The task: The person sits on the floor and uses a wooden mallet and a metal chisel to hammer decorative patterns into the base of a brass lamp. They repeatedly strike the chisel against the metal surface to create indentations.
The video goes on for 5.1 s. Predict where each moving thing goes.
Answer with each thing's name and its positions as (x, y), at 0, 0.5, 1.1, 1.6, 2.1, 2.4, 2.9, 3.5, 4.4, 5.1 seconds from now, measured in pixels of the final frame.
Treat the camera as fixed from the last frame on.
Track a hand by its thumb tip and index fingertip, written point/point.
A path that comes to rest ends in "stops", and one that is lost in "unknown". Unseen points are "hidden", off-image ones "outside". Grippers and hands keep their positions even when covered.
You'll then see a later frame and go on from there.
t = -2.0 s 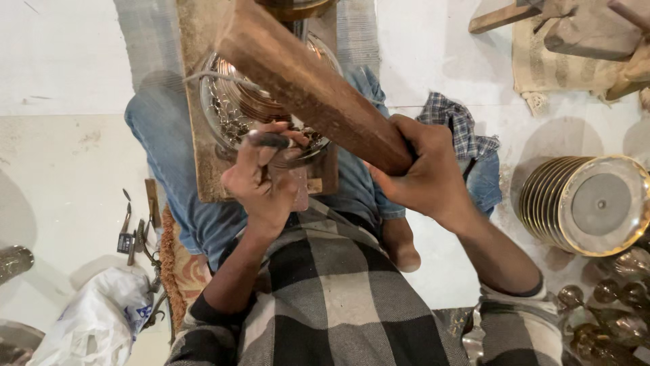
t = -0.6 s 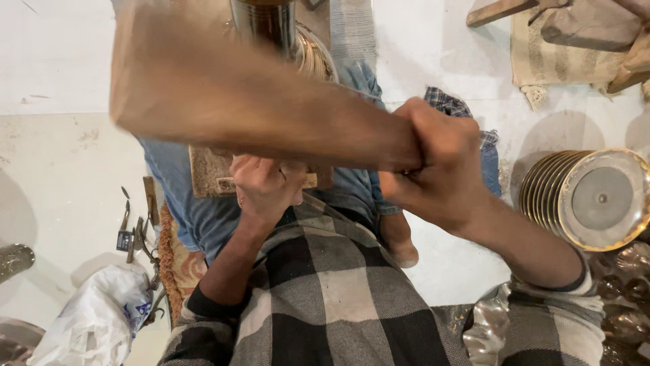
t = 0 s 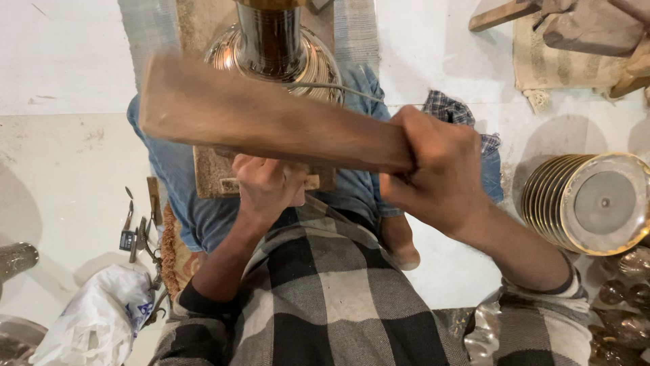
wooden mallet: (279, 122) (292, 130) (306, 129) (343, 112) (317, 118) (330, 124) (396, 119) (285, 119) (277, 117) (289, 123)
left hand: (305, 157)/(295, 150) (299, 157)/(294, 150) (302, 158)/(296, 140) (298, 156)/(301, 141) (296, 154)/(310, 122) (280, 126)/(292, 106) (275, 145)/(296, 122) (286, 160)/(295, 132) (289, 164)/(294, 134) (291, 154)/(304, 131)
right hand: (386, 164)/(395, 142) (389, 167)/(390, 143) (394, 169)/(400, 148) (388, 168)/(403, 151) (391, 167)/(405, 149) (381, 179)/(393, 163) (348, 189)/(359, 172) (384, 174)/(389, 142) (376, 159)/(387, 139) (380, 161)/(391, 136)

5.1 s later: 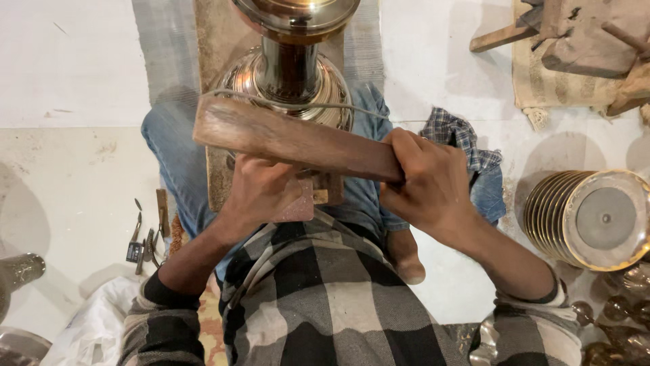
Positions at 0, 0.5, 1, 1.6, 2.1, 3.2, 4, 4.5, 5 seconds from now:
wooden mallet: (303, 142) (306, 137) (367, 139) (272, 141) (260, 154) (252, 147) (250, 135) (201, 159) (210, 108)
left hand: (302, 171)/(316, 149) (310, 178)/(312, 157) (289, 145)/(294, 128) (296, 174)/(278, 160) (288, 175)/(272, 189) (299, 184)/(288, 170) (276, 162)/(280, 161) (294, 173)/(286, 169) (285, 162)/(286, 169)
right hand: (389, 179)/(401, 155) (382, 174)/(392, 158) (339, 196)/(349, 189) (368, 176)/(363, 141) (356, 152)/(364, 132) (352, 158)/(354, 134) (364, 167)/(363, 136) (354, 155)/(364, 132) (356, 163)/(359, 135)

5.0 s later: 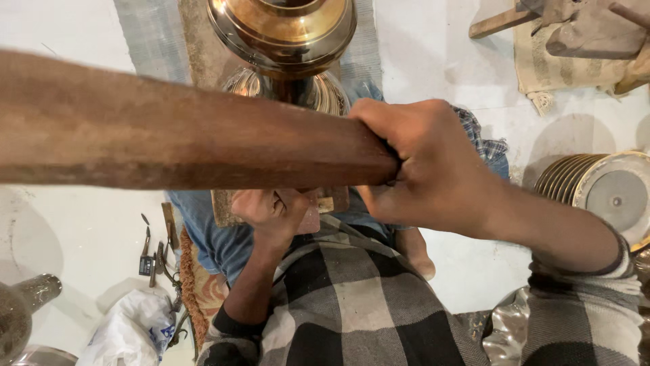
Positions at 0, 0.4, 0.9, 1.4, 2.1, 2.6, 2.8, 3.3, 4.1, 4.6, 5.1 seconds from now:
wooden mallet: (203, 137) (222, 161) (199, 169) (220, 164) (233, 151) (186, 175) (178, 178) (179, 182) (167, 196) (201, 161) (170, 166)
left hand: (286, 174)/(287, 182) (279, 177)/(281, 188) (281, 178)/(285, 166) (274, 173)/(279, 176) (284, 173)/(277, 171) (289, 177)/(275, 160) (290, 172)/(280, 156) (295, 168)/(283, 153) (299, 170)/(282, 155) (279, 169)/(276, 165) (277, 167)/(275, 165)
right hand: (359, 179)/(359, 152) (332, 161)/(361, 134) (337, 163)/(348, 127) (353, 175)/(354, 140) (366, 165)/(343, 126) (339, 165)/(343, 133) (320, 161)/(327, 130) (303, 158)/(326, 129) (300, 159)/(325, 137) (330, 164)/(340, 126) (325, 145)/(331, 117)

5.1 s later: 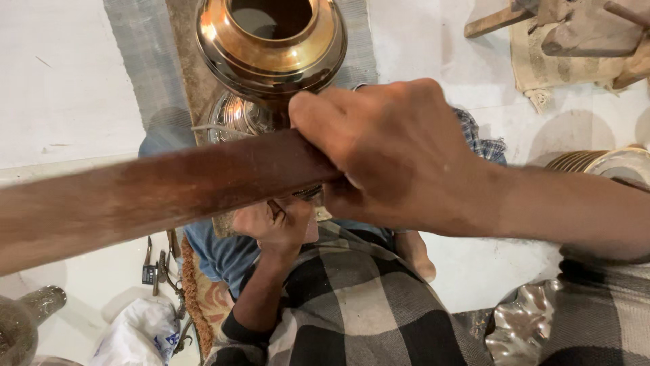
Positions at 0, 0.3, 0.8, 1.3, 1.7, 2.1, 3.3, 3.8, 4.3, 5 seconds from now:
wooden mallet: (175, 193) (175, 170) (170, 159) (173, 152) (250, 61) (447, 116) (403, 120) (407, 117) (452, 126) (466, 104)
metal chisel: hidden hidden hidden hidden (253, 160) (304, 142) (320, 141) (322, 145) stops
left hand: (280, 181)/(279, 179) (281, 183)/(277, 175) (281, 189)/(271, 168) (284, 189)/(275, 164) (274, 168)/(267, 165) (285, 161)/(295, 124) (293, 176)/(307, 130) (294, 177)/(313, 129) (294, 179)/(317, 129) (294, 172)/(316, 129)
right hand: (330, 163)/(336, 137) (323, 170)/(326, 135) (307, 157)/(312, 124) (338, 153)/(337, 120) (359, 156)/(367, 128) (375, 194)/(381, 191) (443, 156)/(443, 139) (434, 152)/(438, 141) (437, 164)/(447, 151) (427, 155)/(435, 148)

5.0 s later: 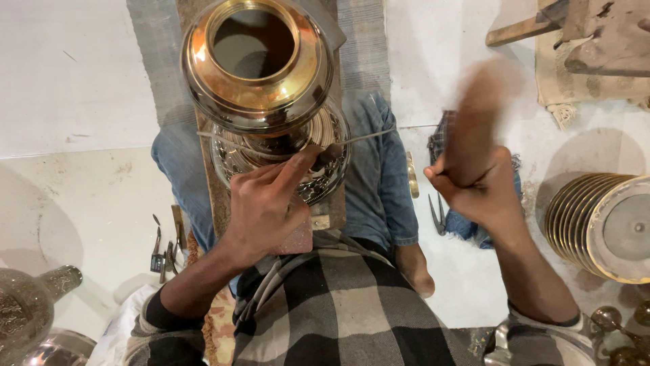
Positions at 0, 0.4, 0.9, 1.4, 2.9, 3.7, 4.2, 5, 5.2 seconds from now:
wooden mallet: (475, 127) (427, 157) (539, 111) (497, 118) (423, 140) (434, 239) (395, 179) (440, 172) (487, 151)
metal chisel: (324, 158) (325, 158) (324, 154) (327, 155) (331, 151) (277, 159) (334, 168) (331, 166) (327, 165)
left hand: (290, 187)/(314, 146) (290, 188)/(314, 145) (290, 180)/(312, 141) (291, 184)/(316, 141) (297, 179)/(317, 135) (278, 175)/(286, 150) (302, 187)/(321, 155) (293, 188)/(320, 152) (286, 191)/(315, 151)
right hand: (430, 177)/(439, 171) (439, 190)/(443, 178) (426, 166)/(442, 159) (424, 168)/(431, 164) (427, 160)/(434, 154) (342, 202)/(359, 196) (371, 202)/(384, 195) (427, 209)/(431, 203) (430, 201)/(436, 196)

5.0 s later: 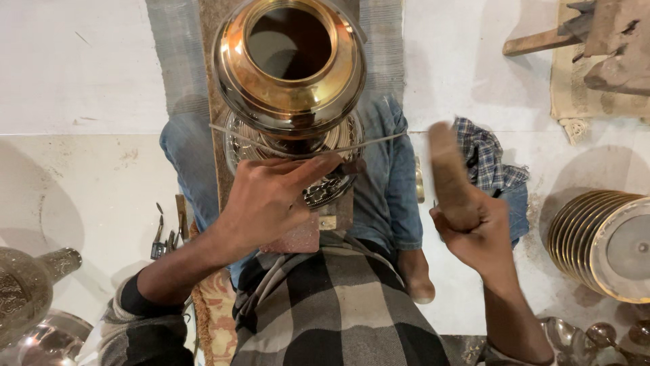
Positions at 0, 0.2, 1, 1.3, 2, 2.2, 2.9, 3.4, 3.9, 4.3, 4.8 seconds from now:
wooden mallet: (452, 181) (502, 162) (425, 179) (489, 181) (437, 207) (443, 236) (505, 206) (398, 184) (413, 187) (523, 231) (450, 204)
metal chisel: (344, 169) (341, 167) (343, 168) (345, 169) (317, 163) (321, 169) (336, 182) (341, 187) (343, 180) stops
left hand: (305, 188)/(335, 155) (298, 191)/(330, 153) (296, 187)/(332, 157) (301, 188)/(335, 156) (288, 185)/(312, 150) (280, 180)/(316, 151) (307, 170)/(336, 165) (301, 172)/(338, 168) (290, 184)/(333, 166) (295, 178)/(339, 162) (298, 182)/(341, 164)
right hand: (436, 216)/(441, 211) (440, 209)/(447, 204) (435, 207)/(443, 198) (437, 203)/(444, 196) (399, 217)/(405, 212) (350, 193)/(368, 189) (433, 208)/(437, 207) (396, 205)/(410, 207) (410, 195)/(421, 202) (415, 200)/(435, 199) (407, 216)/(417, 211)

